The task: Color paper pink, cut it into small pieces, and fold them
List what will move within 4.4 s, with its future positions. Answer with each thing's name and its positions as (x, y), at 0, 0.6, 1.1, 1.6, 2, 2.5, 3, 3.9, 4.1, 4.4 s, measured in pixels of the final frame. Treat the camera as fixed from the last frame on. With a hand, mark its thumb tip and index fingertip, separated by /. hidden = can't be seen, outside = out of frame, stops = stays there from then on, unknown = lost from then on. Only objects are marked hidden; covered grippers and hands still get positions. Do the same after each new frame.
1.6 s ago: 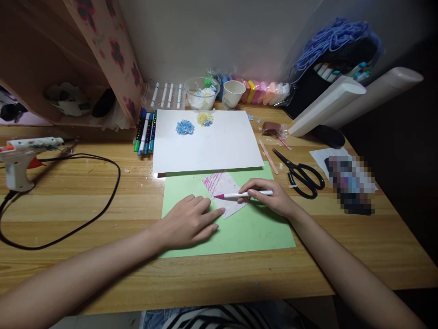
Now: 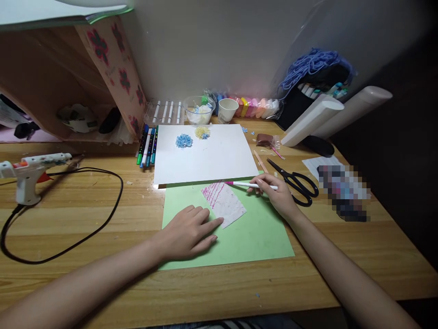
pink marker with white barrel: (251, 186) (248, 186) (248, 188) (237, 203) (241, 192) (241, 197) (240, 200) (241, 206) (243, 198) (247, 190)
left hand: (216, 239)/(222, 222) (216, 237)/(223, 219) (213, 228)/(218, 212) (214, 231)/(219, 215) stops
right hand: (254, 180)/(251, 184) (252, 181)/(249, 185) (252, 184)/(248, 187) (241, 198)/(237, 202) (244, 188)/(241, 191) (246, 190)/(243, 196) (244, 193)/(241, 199) (244, 197)/(240, 204) (247, 190)/(244, 197) (252, 182)/(248, 188)

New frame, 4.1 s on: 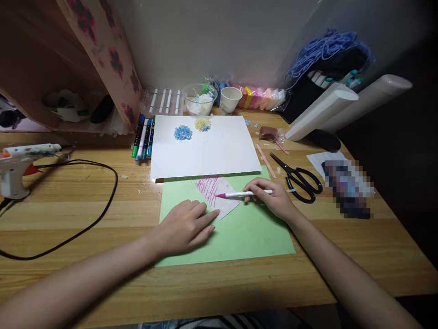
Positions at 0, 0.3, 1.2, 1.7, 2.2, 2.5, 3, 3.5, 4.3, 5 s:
pink marker with white barrel: (244, 194) (248, 185) (246, 189) (247, 193) (253, 181) (242, 201) (241, 202) (238, 201) (241, 203) (243, 203)
right hand: (249, 185)/(245, 193) (254, 178)/(249, 184) (251, 181)/(247, 188) (251, 184)/(249, 192) (258, 175)/(254, 182) (247, 193)/(244, 199) (246, 193)/(242, 200) (243, 193)/(239, 198) (245, 195)/(241, 202) (248, 195)/(245, 202)

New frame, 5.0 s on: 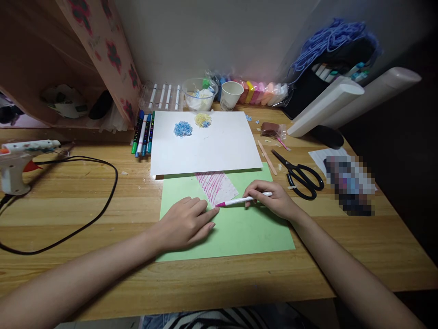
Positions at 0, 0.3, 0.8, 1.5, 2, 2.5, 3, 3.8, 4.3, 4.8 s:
pink marker with white barrel: (244, 199) (252, 182) (252, 181) (252, 179) (252, 185) (254, 179) (255, 180) (253, 188) (257, 182) (257, 188)
right hand: (249, 192)/(245, 199) (258, 173)/(255, 181) (258, 174)/(254, 181) (258, 172)/(254, 179) (260, 174)/(256, 184) (261, 171)/(256, 179) (261, 172)/(257, 180) (258, 178)/(255, 186) (264, 173)/(260, 181) (262, 176)/(260, 185)

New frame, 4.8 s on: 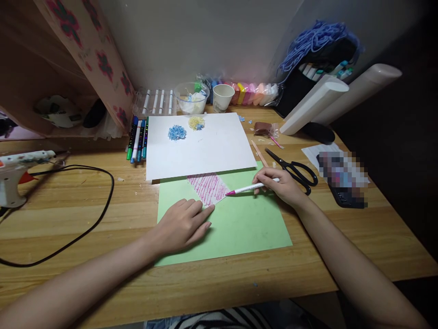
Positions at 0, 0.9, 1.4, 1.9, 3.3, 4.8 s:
pink marker with white barrel: (252, 187) (255, 180) (251, 185) (249, 180) (235, 197) (227, 204)
left hand: (209, 223)/(213, 209) (204, 281)/(238, 251) unknown
right hand: (255, 175)/(254, 184) (263, 168)/(260, 177) (257, 174)/(255, 183) (258, 173)/(251, 178) (245, 197)/(235, 195) (233, 206)/(223, 203)

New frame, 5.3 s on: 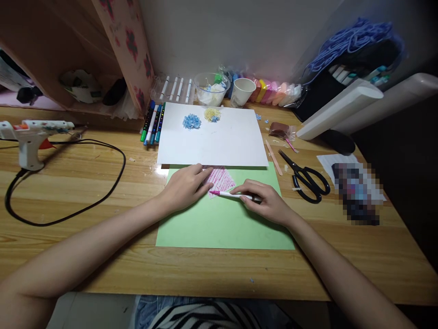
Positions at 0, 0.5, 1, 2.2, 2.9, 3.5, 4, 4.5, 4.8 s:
pink marker with white barrel: (234, 196) (237, 201) (238, 198) (241, 191) (245, 187) (251, 183) (253, 189) (255, 185) (253, 182)
small paper square with pink strokes: (220, 180) (220, 181) (220, 181) (219, 181) (219, 181) (221, 181) (220, 193) stops
left hand: (212, 184)/(212, 172) (212, 184)/(212, 170) (211, 183)/(212, 170) (212, 184)/(212, 170) (212, 183)/(212, 170) (212, 183)/(213, 170) (218, 195)/(225, 179) stops
right hand: (242, 198)/(231, 196) (244, 200)/(233, 200) (246, 198)/(236, 198) (247, 193)/(236, 192) (251, 188)/(242, 185) (257, 184)/(249, 182) (259, 190)/(250, 189) (261, 185)/(252, 184) (258, 185)/(250, 182)

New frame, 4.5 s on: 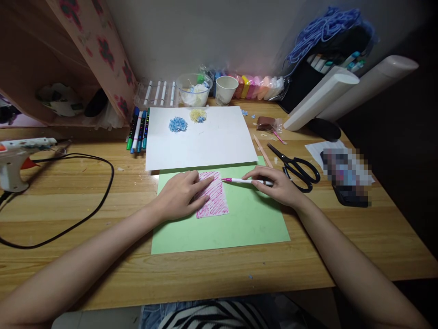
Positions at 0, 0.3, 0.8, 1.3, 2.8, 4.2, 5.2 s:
pink marker with white barrel: (246, 182) (244, 179) (242, 181) (235, 180) (223, 189) (279, 151) (279, 151)
small paper square with pink strokes: (211, 194) (212, 194) (211, 193) (210, 189) (215, 184) (215, 173) (223, 178)
left hand: (209, 196)/(215, 179) (209, 197)/(215, 180) (208, 195)/(211, 174) (206, 190)/(202, 173) (199, 186)/(211, 170) (230, 190)/(226, 195) (243, 183)/(236, 189)
right hand: (251, 182)/(242, 181) (249, 181)/(240, 180) (247, 183)/(239, 180) (238, 182)/(231, 179) (235, 192)/(225, 189) (259, 172)/(252, 176) (243, 188)/(242, 190)

